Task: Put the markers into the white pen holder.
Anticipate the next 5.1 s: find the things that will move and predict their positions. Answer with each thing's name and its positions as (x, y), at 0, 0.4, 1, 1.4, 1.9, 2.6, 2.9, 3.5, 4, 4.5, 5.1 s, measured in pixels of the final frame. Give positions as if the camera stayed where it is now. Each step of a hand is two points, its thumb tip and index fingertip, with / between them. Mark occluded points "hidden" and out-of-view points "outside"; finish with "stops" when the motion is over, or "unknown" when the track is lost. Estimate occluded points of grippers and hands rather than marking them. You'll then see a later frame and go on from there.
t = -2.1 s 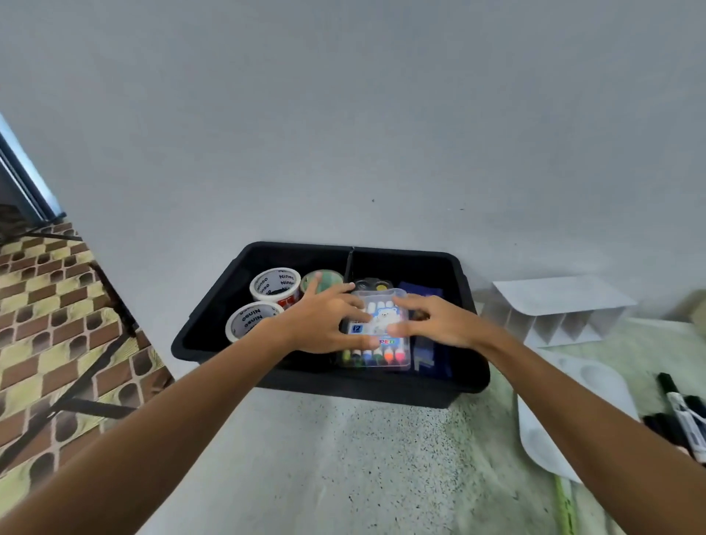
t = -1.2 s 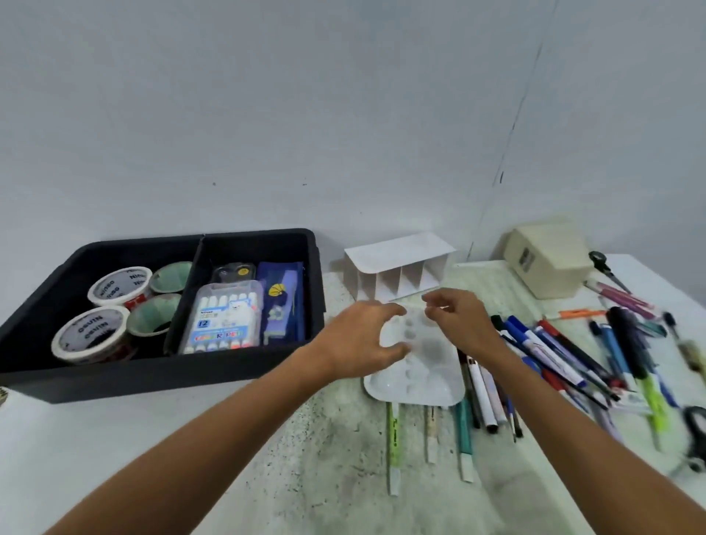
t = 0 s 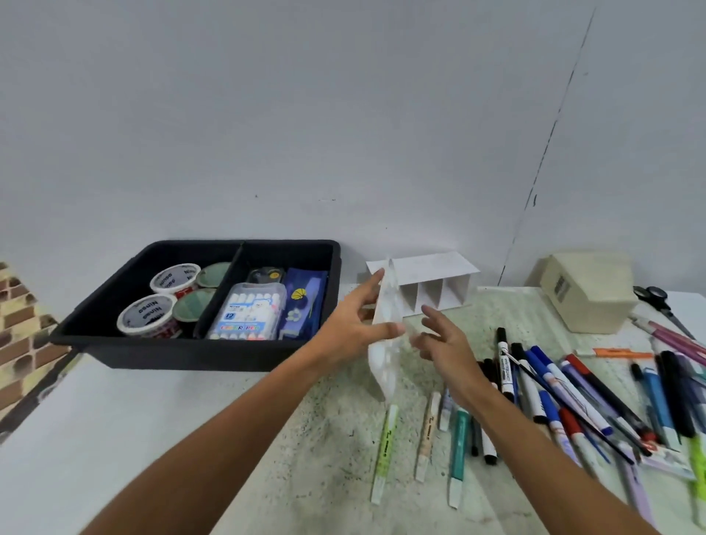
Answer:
white paint palette: (386, 329) (324, 288) (258, 289) (265, 291) (257, 292) (317, 288) stops
white four-slot pen holder: (428, 283) (428, 283) (428, 283) (428, 283) (428, 283) (419, 284) (433, 290) (426, 269) (423, 260) (429, 269) (429, 269)
light green marker: (385, 452) (385, 452) (385, 452) (385, 452) (385, 452) (385, 452) (385, 452) (385, 452) (385, 452) (382, 453) (412, 268)
pale periwinkle marker: (446, 411) (446, 411) (446, 411) (446, 411) (446, 411) (446, 411) (446, 411) (446, 411) (446, 411) (441, 397) (446, 265)
left hand: (410, 328)/(389, 273) (310, 306)/(300, 244) (252, 328)/(251, 273) (270, 333)/(264, 274) (283, 309)/(271, 259) (405, 313)/(393, 275) (417, 308)/(387, 261) (414, 296)/(404, 264) (405, 314)/(390, 278) (396, 430)/(399, 400) (407, 259)/(398, 237)
right hand: (410, 335)/(420, 300) (351, 310)/(365, 279) (283, 316)/(304, 292) (289, 319)/(297, 301) (318, 294)/(313, 284) (421, 294)/(402, 253) (425, 302)/(408, 248) (428, 299)/(442, 250) (423, 300)/(435, 272) (444, 385)/(445, 358) (451, 247)/(455, 231)

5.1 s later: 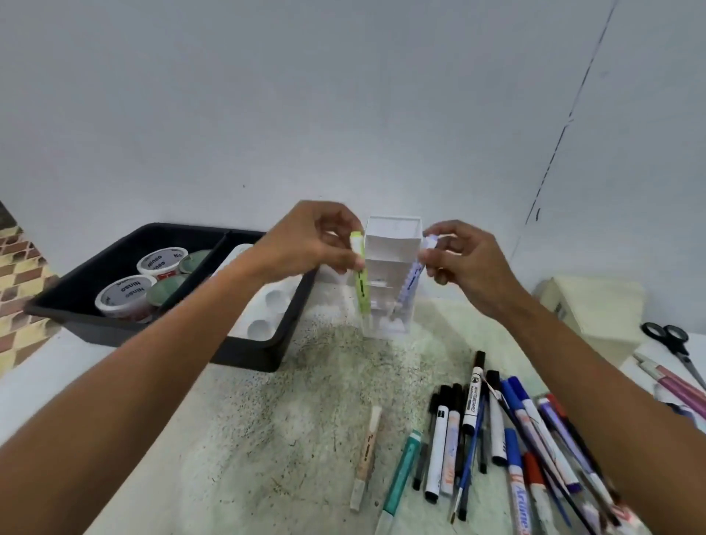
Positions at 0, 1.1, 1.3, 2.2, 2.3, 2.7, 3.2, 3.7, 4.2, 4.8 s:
light green marker: (361, 278) (406, 228) stops
pale periwinkle marker: (411, 278) (418, 229) stops
beige marker: (366, 456) (366, 456) (366, 456) (363, 454) (360, 455) (354, 432) (357, 340) (370, 204) (383, 229) (386, 229)
teal marker: (399, 482) (399, 482) (399, 482) (400, 485) (390, 474) (387, 424) (384, 349) (394, 199) (395, 229) (396, 230)
left hand: (360, 268)/(357, 242) (407, 242)/(402, 228) (403, 242)/(404, 226) (377, 437)/(383, 399) (375, 436)/(380, 400) (361, 416)/(365, 386) (357, 330)/(361, 305) (369, 202)/(369, 187) (386, 240)/(386, 224) (399, 235)/(396, 216)
right hand: (419, 258)/(424, 241) (415, 239)/(410, 231) (419, 240)/(413, 222) (413, 445)/(399, 432) (414, 437)/(404, 423) (407, 391)/(403, 382) (399, 326)/(394, 307) (399, 196)/(399, 178) (388, 241)/(391, 230) (407, 239)/(402, 222)

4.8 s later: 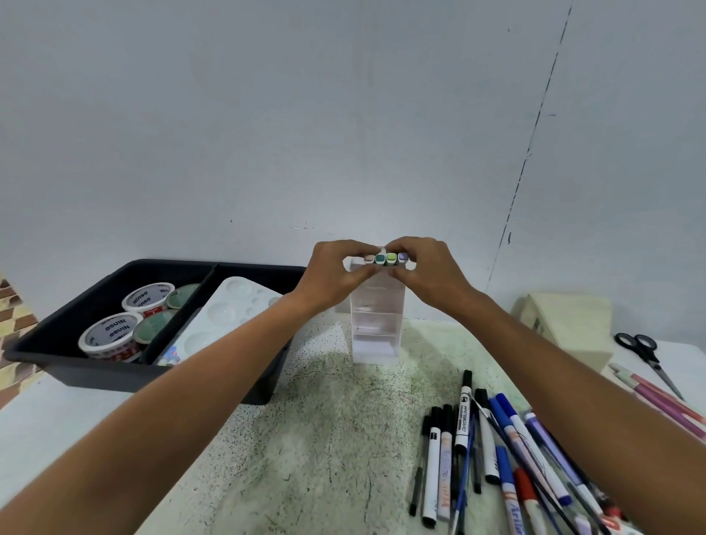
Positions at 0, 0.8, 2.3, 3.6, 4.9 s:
purple marker: (554, 452) (554, 452) (554, 452) (520, 368) (377, 273)
orange marker: (591, 409) (591, 409) (591, 409) (567, 397) (406, 271)
left hand: (382, 264)/(378, 246) (379, 335)/(352, 289) (518, 422)/(522, 404) (495, 365)/(491, 353) (380, 275)/(378, 265)
right hand: (390, 267)/(384, 252) (383, 346)/(378, 315) (563, 449)/(556, 441) (589, 405)/(596, 399) (394, 279)/(398, 268)

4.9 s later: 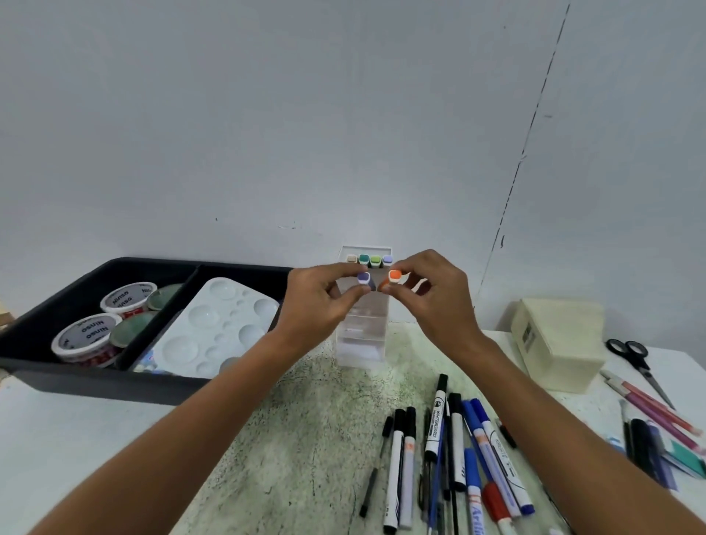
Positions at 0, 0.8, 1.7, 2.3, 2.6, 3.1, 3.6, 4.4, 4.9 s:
purple marker: (364, 279) (373, 289) stops
orange marker: (395, 276) (384, 288) stops
lilac pink marker: outside outside outside outside outside outside outside outside (612, 525)
left hand: (368, 280)/(366, 269) (374, 290)/(375, 281) (374, 288)/(376, 281) (369, 286)/(376, 283) (371, 291)/(378, 276) (435, 437)/(443, 414) (439, 463)/(447, 416) outside (558, 501)/(571, 480)
right hand: (382, 284)/(387, 273) (383, 283)/(379, 284) (384, 285)/(379, 281) (386, 286)/(379, 284) (386, 285)/(380, 281) (455, 406)/(442, 385) (492, 439)/(488, 412) (686, 523)/(659, 495) (675, 528)/(664, 521)

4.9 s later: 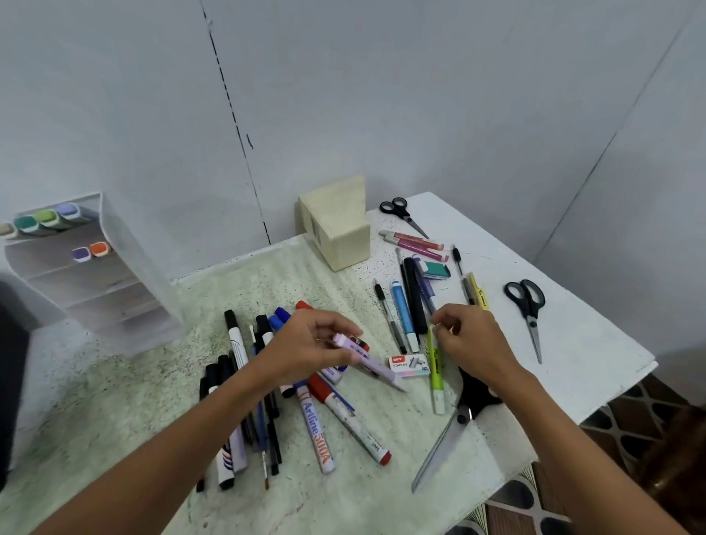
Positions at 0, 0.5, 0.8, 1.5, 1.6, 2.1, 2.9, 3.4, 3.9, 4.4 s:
lilac pink marker: (370, 362) (355, 349) (321, 355) (3, 346) outside outside outside (12, 272) (20, 269) (13, 271)
neon lime marker: (436, 370) (440, 376) (429, 360) (129, 297) (31, 266) outside outside (41, 264) (49, 262) (34, 265)
left hand: (357, 358)/(362, 335) (349, 320)/(346, 300) (333, 312)/(317, 291) (98, 305)/(73, 276) (13, 289)/outside outside (23, 276)/(16, 258) (44, 274)/(44, 255) (41, 275)/(46, 259) (77, 295)/(48, 257)
right hand: (435, 322)/(428, 322) (414, 336)/(424, 326) (409, 319)/(419, 310) (180, 273)/(174, 254) (123, 252)/(111, 234) (37, 258)/(11, 239) (40, 265)/(20, 250) (64, 260)/(50, 251) (64, 257)/(68, 252) (135, 285)/(130, 241)

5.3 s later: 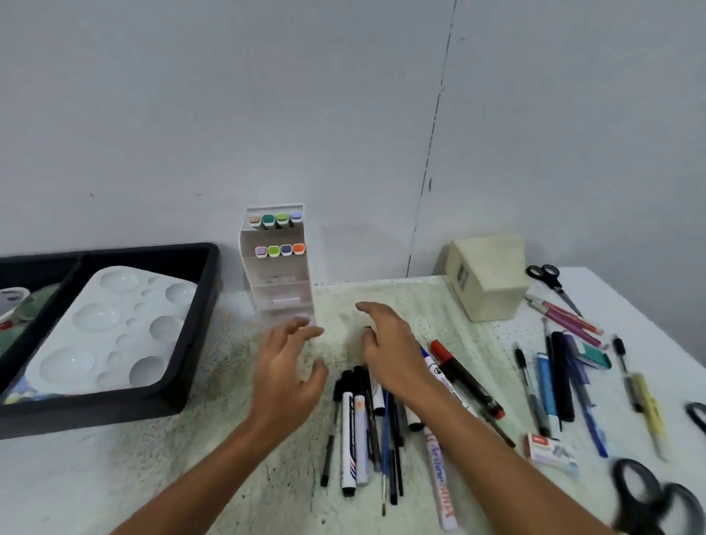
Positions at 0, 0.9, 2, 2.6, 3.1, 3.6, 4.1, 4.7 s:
sky blue marker: (547, 393) (547, 393) (532, 348) (378, 341) (258, 294) (262, 281) (288, 281) (287, 279)
dark violet marker: (577, 364) hidden (584, 336) (424, 318) (304, 268) (302, 271) (299, 279) (295, 278)
left hand: (321, 355)/(320, 325) (487, 364)/(473, 351) (543, 339)/(530, 313) (376, 310)/(384, 292) (266, 279)/(253, 253) (275, 289)/(268, 274) (289, 287)/(292, 274) (290, 277)/(295, 275)
right hand: (368, 327)/(356, 301) (563, 361)/(548, 346) (572, 360)/(571, 328) (414, 299)/(404, 296) (319, 267)/(322, 258) (308, 278)/(304, 263) (301, 282)/(297, 272) (300, 273)/(288, 271)

